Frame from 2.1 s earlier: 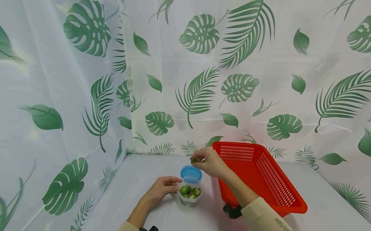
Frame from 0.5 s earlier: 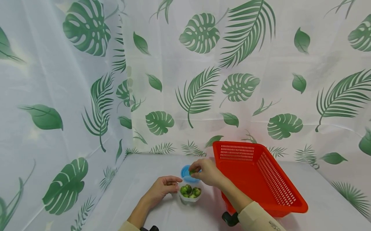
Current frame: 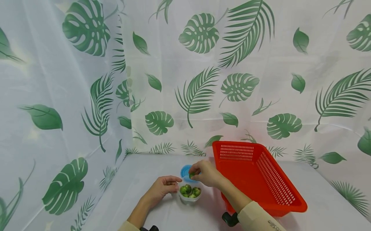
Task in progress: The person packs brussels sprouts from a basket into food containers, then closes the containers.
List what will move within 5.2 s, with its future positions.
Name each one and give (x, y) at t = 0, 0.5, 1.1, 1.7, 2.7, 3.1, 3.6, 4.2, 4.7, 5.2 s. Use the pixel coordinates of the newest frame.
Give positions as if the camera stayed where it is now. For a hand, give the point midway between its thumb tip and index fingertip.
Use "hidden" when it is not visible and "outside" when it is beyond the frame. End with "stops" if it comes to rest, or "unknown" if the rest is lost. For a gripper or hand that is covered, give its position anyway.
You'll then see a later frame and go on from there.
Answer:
green brussels sprout: (192, 176) (191, 180) (190, 185) (190, 188) stops
left hand: (187, 183) (187, 183) (187, 183) (187, 183) (187, 183) (185, 181) (184, 178) (183, 174) (186, 169) (188, 170)
right hand: (195, 176) (195, 180) (195, 184) (195, 187) (193, 178) (191, 164) (193, 163) (202, 164) (206, 165) (207, 167)

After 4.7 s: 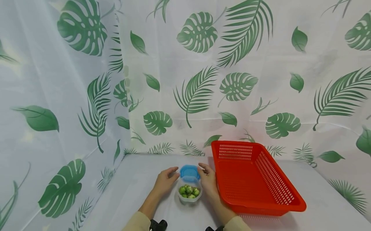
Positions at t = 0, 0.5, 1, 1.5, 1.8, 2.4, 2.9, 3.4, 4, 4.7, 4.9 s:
blue plastic container lid: (190, 173) (190, 173) (190, 173) (190, 171) (190, 169) (189, 162) (189, 163) (188, 168) (189, 176) (188, 182) (188, 183)
left hand: (185, 170) (187, 170) (187, 172) (186, 171) (187, 168) (186, 161) (185, 164) (184, 167) (185, 172) (185, 178) (184, 180)
right hand: (205, 165) (206, 167) (204, 171) (204, 170) (205, 167) (204, 161) (203, 160) (203, 162) (202, 167) (201, 171) (200, 172)

